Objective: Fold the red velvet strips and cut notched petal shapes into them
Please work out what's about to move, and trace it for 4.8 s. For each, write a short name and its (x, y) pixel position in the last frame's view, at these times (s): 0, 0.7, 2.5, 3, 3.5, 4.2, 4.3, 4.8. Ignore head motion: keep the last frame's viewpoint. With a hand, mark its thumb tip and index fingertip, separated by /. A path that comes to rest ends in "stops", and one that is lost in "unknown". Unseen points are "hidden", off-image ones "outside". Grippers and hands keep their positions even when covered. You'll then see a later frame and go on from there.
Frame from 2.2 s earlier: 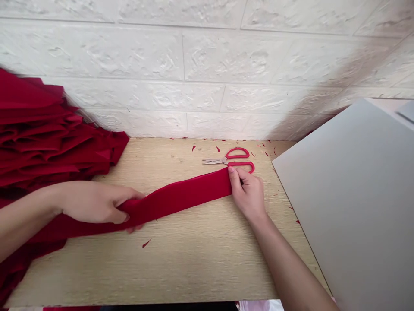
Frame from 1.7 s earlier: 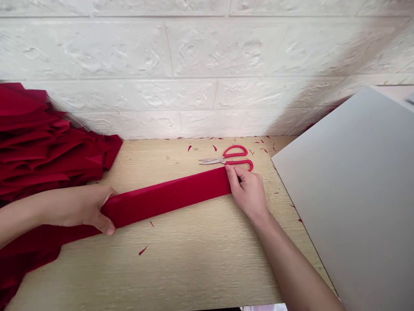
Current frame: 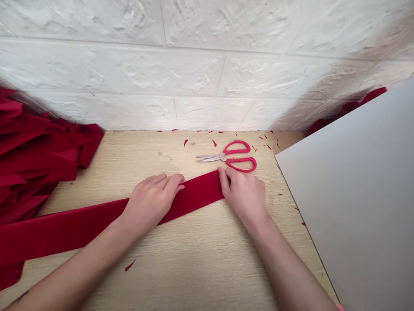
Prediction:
long red velvet strip: (94, 223) (93, 230) (97, 230) (97, 229) (109, 227) (96, 227) (97, 228) (91, 226)
left hand: (180, 184)/(177, 185) (176, 185)/(171, 192) unknown
right hand: (222, 170)/(224, 181) (225, 170)/(226, 174) (224, 169)/(225, 172) (224, 169)/(225, 172) (229, 169)/(228, 169) (174, 218)/(177, 178) (175, 216)/(178, 177) (192, 194)/(195, 168)

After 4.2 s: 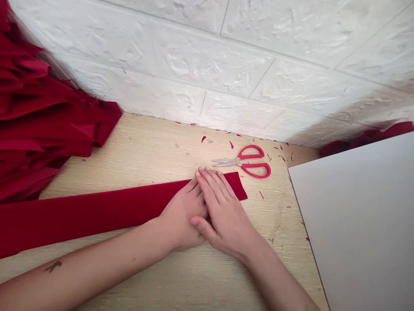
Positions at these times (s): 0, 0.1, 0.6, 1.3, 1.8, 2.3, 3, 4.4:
long red velvet strip: (110, 211) (111, 211) (104, 208) (115, 214) (120, 211) (112, 212) (108, 217) (111, 212)
left hand: (216, 220)/(227, 188) (217, 221)/(226, 186) (205, 222)/(210, 182) (116, 198)/(138, 179) (109, 198)/(105, 193) (108, 192)/(105, 198) (217, 228)/(223, 199) (225, 240)/(232, 198)
right hand: (190, 214)/(195, 174) (192, 212)/(196, 173) (207, 193)/(211, 166) (215, 187)/(223, 163) (217, 186)/(222, 164) (217, 186)/(221, 164) (219, 188)/(221, 164) (244, 193)/(235, 169)

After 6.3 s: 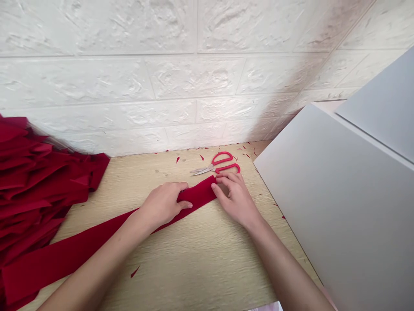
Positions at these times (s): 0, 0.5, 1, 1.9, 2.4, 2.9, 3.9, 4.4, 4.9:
long red velvet strip: (107, 233) (114, 230) (109, 234) (103, 235) (102, 235) (96, 237) stops
red-handled scissors: (217, 166) (217, 166) (218, 171) (225, 228) (215, 228) (203, 215) (199, 209) (198, 208) (198, 205)
left hand: (192, 202)/(186, 200) (198, 184)/(196, 188) (194, 182)/(193, 187) (182, 177)/(182, 184) (178, 175)/(178, 182) (174, 170)/(175, 178) (173, 169)/(173, 178) (175, 169)/(174, 179) (178, 171)/(175, 182)
right hand: (213, 183)/(213, 183) (226, 173)/(217, 169) (218, 178)/(221, 173) (211, 228)/(217, 228) (197, 229)/(207, 234) (185, 214)/(195, 219) (181, 208)/(193, 215) (180, 208)/(195, 217) (182, 203)/(195, 215)

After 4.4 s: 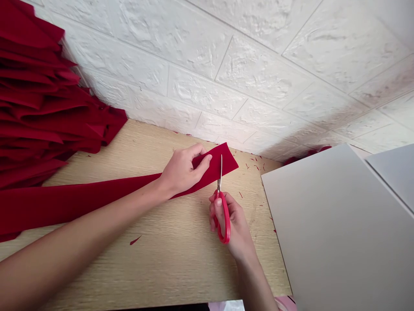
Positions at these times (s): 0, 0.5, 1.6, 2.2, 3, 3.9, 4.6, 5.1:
red-handled scissors: (220, 200) (221, 197) (222, 191) (222, 187) (226, 186) stops
left hand: (211, 156)/(204, 165) (211, 159)/(204, 168) (211, 163)/(205, 172) (211, 167)/(206, 175) (212, 168)/(205, 176) (214, 160)/(208, 169) (217, 163)/(213, 170) (217, 162)/(215, 170)
right hand: (213, 195)/(213, 207) (215, 191)/(213, 205) (218, 185)/(215, 200) (216, 181)/(215, 198) (219, 180)/(220, 197) (222, 181)/(215, 196) (223, 181)/(218, 198) (224, 181)/(218, 196)

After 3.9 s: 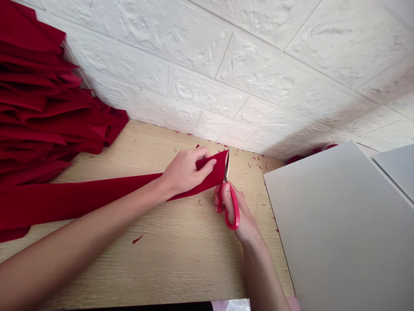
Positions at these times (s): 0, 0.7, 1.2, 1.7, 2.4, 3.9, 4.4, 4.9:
long red velvet strip: (113, 190) (110, 192) (112, 190) (106, 189) (107, 192) (107, 195) (106, 196) (111, 193)
left hand: (215, 160)/(209, 169) (218, 163)/(214, 169) (218, 161)/(216, 170) (216, 153)/(211, 165) (222, 163)/(214, 174) (220, 165)/(215, 175) (218, 165)/(213, 172) (216, 169)/(205, 171)
right hand: (223, 181)/(216, 196) (224, 181)/(219, 198) (224, 181)/(219, 196) (232, 183)/(239, 184) (232, 163)/(225, 180) (235, 162)/(225, 162) (226, 166)/(223, 167) (234, 165)/(229, 169)

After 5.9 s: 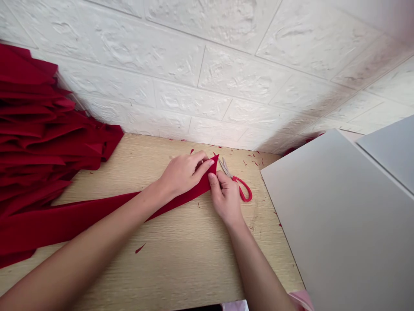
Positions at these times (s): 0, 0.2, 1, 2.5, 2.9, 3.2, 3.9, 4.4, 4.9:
long red velvet strip: (103, 209) (105, 208) (103, 209) (91, 207) (90, 207) (92, 207) stops
red-handled scissors: (235, 181) (235, 181) (229, 182) (211, 177) stops
left hand: (212, 161)/(206, 167) (212, 159)/(209, 167) (206, 154)/(204, 162) (203, 146)/(201, 154) stops
right hand: (210, 173)/(216, 189) (211, 172)/(215, 188) (223, 179)/(225, 180) (206, 185)/(203, 187) (206, 184)/(205, 190) (205, 182)/(208, 191) (206, 180)/(208, 194) (205, 181)/(206, 192) (204, 181)/(209, 194)

